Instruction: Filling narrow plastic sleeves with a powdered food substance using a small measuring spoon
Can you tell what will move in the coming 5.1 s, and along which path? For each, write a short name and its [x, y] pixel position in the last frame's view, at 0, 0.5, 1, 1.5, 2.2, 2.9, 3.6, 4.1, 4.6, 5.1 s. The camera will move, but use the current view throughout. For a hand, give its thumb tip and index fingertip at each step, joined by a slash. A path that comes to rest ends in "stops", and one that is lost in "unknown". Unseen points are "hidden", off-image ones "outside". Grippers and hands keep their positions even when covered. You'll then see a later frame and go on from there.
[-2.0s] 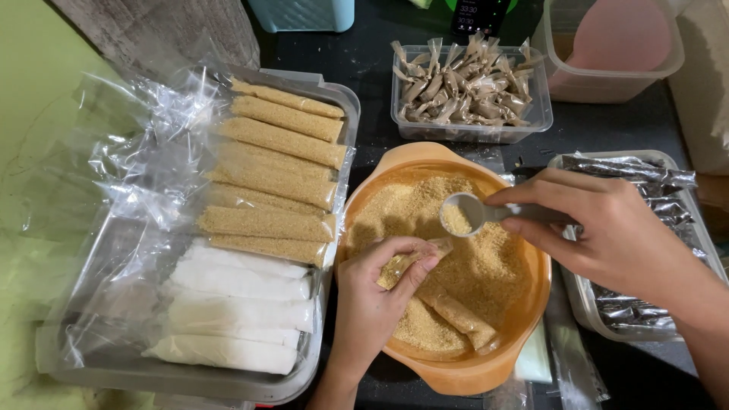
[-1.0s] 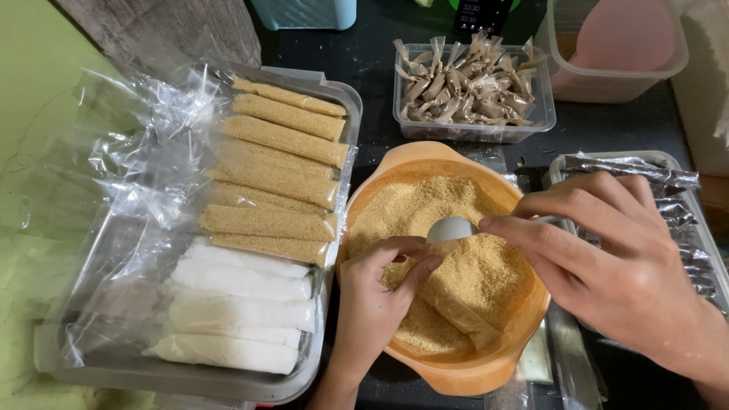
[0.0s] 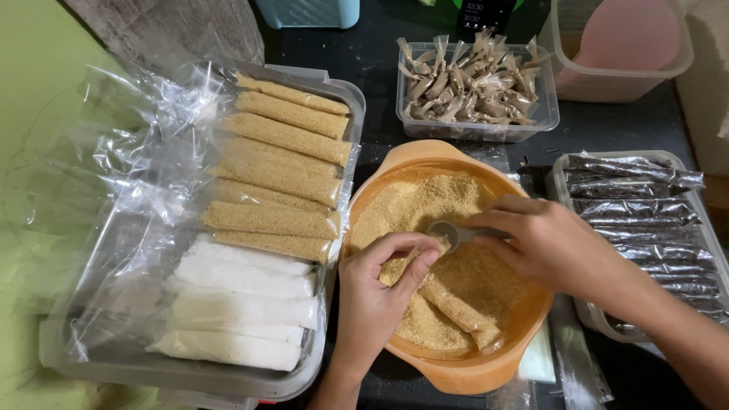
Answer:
small gray measuring spoon: [478, 233] [503, 215] [482, 229] [486, 239] [477, 239] stops
plastic sleeve filled with tan powder: [448, 304] [449, 302] [451, 304] [450, 304] [448, 301] [447, 249] [442, 223] [444, 211] [431, 176] [315, 143]
left hand: [437, 255]/[438, 245] [438, 257]/[434, 248] [441, 261]/[430, 244] [435, 257]/[436, 243] [421, 250]/[437, 237] [459, 282]/[457, 266] [456, 274]/[449, 253] [449, 269]/[441, 243] [426, 243]/[381, 188] [418, 248]/[426, 247]
right hand: [478, 244]/[463, 223] [506, 231]/[499, 204] [502, 232]/[494, 220] [498, 249]/[485, 227] [438, 257]/[435, 241] [488, 198]/[485, 197] [495, 219]/[460, 176] [494, 215]/[455, 163] [474, 176]/[440, 153] [278, 94]/[245, 92]

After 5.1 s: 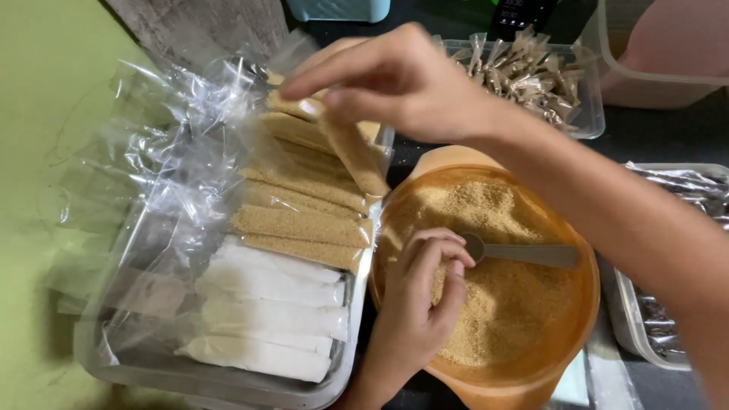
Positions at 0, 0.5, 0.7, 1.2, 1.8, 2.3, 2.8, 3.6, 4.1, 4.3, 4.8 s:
small gray measuring spoon: [513, 252] [513, 252] [513, 252] [511, 257] [528, 259] stops
plastic sleeve filled with tan powder: [347, 146] [321, 161] stops
empty clear plastic sleeve: hidden hidden hidden hidden hidden hidden hidden [494, 294] [490, 296] [490, 303] [487, 308]
left hand: [459, 266]/[467, 264] [480, 282]/[473, 286] [484, 280]/[476, 295] [486, 278]/[470, 285] [479, 278]/[476, 275] [492, 281]/[479, 296] [495, 283]/[484, 287] [484, 297]/[509, 305] [507, 313]/[502, 229] [481, 297]/[505, 232] [463, 293]/[499, 234]
right hand: [322, 98]/[288, 95] [270, 124]/[243, 110] [387, 178]/[359, 180] [521, 283]/[516, 269] [635, 281]/[632, 265] [596, 296]/[613, 296] [597, 294]/[614, 283] [543, 304]/[539, 321] [498, 332]/[496, 330] [501, 328]/[499, 325] [507, 329]/[509, 329]

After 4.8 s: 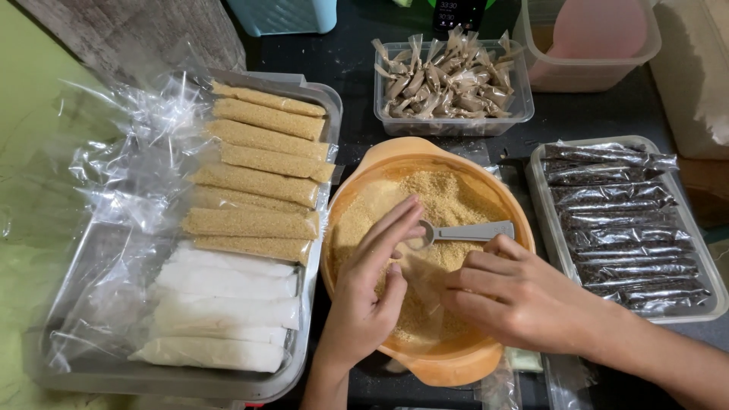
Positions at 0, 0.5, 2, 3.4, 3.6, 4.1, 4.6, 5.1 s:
empty clear plastic sleeve: [424, 279] [429, 278] [454, 260] [419, 303] [419, 299] [427, 292] [438, 292] [433, 290]
left hand: [400, 267]/[420, 207] [382, 251]/[370, 191] [448, 298]/[464, 265] [427, 275]/[428, 262] [425, 273]/[427, 259] [424, 273]/[430, 248] [428, 265]/[428, 262] [419, 257]/[418, 262]
right hand: [447, 299]/[449, 299] [465, 279]/[460, 268] [498, 196]/[497, 194] [423, 271]/[417, 264] [417, 270]/[412, 263] [429, 260]/[420, 254] [438, 262]/[422, 236] [435, 250]/[431, 239]

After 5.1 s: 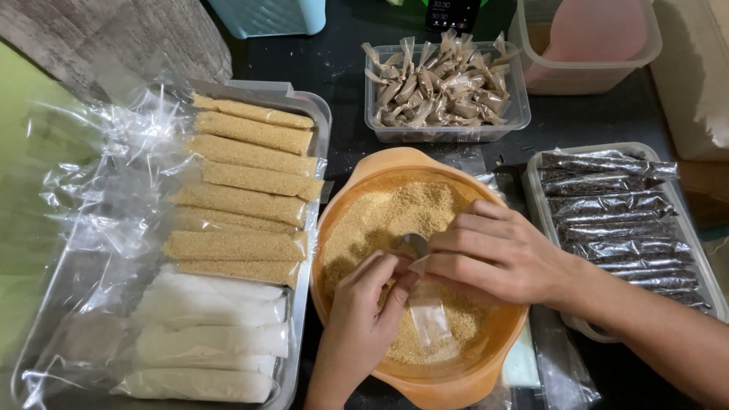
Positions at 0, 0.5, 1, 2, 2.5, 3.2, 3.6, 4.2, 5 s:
empty clear plastic sleeve: [428, 313] [425, 322] [429, 325] [429, 328] [432, 328] stops
left hand: [414, 277]/[412, 281] [417, 278]/[413, 281] [420, 280]/[412, 283] [432, 291]/[420, 290] [425, 286]/[419, 286] [426, 286]/[416, 288] [427, 286]/[417, 286] [425, 285]/[416, 287] [423, 281]/[417, 281]
right hand: [430, 272]/[426, 260] [438, 263]/[433, 251] [431, 268]/[424, 255] [439, 281]/[432, 269] [441, 275]/[430, 266] [442, 277]/[426, 270] [442, 274]/[433, 262] [438, 272]/[430, 263] [435, 241]/[435, 227]

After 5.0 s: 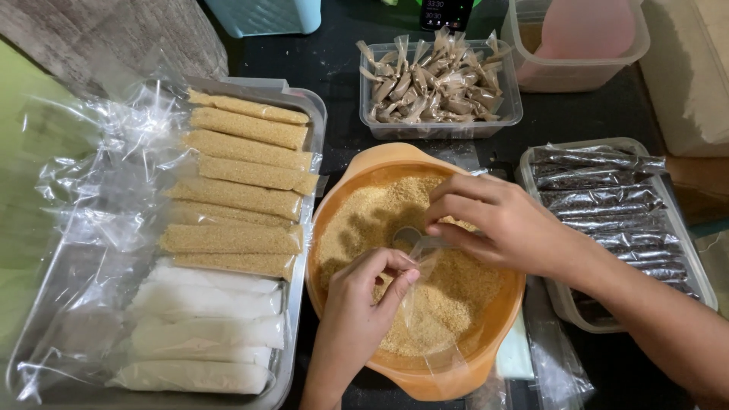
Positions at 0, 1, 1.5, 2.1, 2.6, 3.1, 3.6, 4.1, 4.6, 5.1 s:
small gray measuring spoon: [439, 240] [421, 239] [393, 184] [412, 217] [352, 228] [373, 225] [425, 245] [365, 213] [436, 240] [413, 228]
empty clear plastic sleeve: [429, 319] [429, 323] [401, 317] [396, 311] [365, 311] [372, 309] [371, 308] [374, 308] [374, 305] [395, 301]
left hand: [417, 273]/[411, 274] [404, 271]/[401, 266] [379, 256]/[388, 252] [374, 260]/[386, 255] [351, 267]/[362, 275] [362, 262]/[369, 267] [360, 262]/[370, 265] [363, 262]/[370, 268] [363, 262]/[372, 266] [383, 258]/[388, 252]
right hand: [428, 234]/[428, 221] [420, 243]/[432, 237] [437, 193]/[408, 181] [449, 212]/[405, 217] [398, 223]/[375, 230] [400, 255]/[397, 256] [458, 250]/[426, 247] [409, 217]/[373, 214] [479, 226]/[433, 238] [447, 240]/[415, 218]

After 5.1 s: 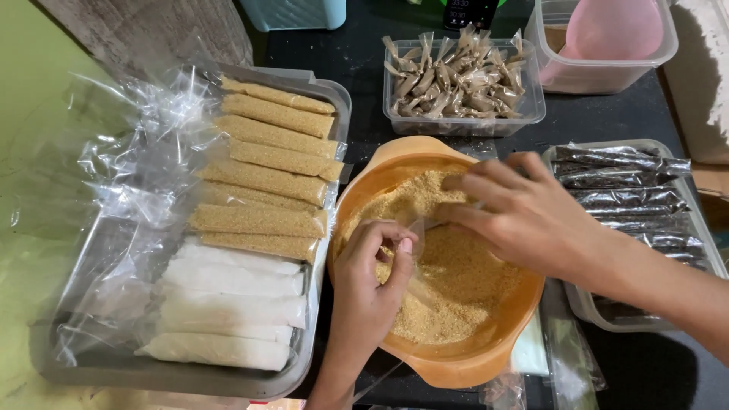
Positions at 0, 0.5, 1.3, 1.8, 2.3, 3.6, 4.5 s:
small gray measuring spoon: [435, 221] [455, 214] [455, 214] [455, 214] [455, 214] [451, 204] [489, 203]
empty clear plastic sleeve: [418, 290] [421, 286] [420, 292] [420, 293] [421, 293] [429, 291] [434, 285]
left hand: [407, 247]/[412, 242] [412, 243]/[416, 243] [410, 245]/[414, 244] [412, 244]/[416, 244] [410, 246]/[413, 248] [420, 255]/[414, 259] [428, 264]/[428, 261]
right hand: [467, 234]/[437, 212] [510, 333]/[479, 340] [485, 272]/[476, 276] [483, 302]/[477, 309] outside [484, 205]/[458, 198] [498, 220]/[490, 195]

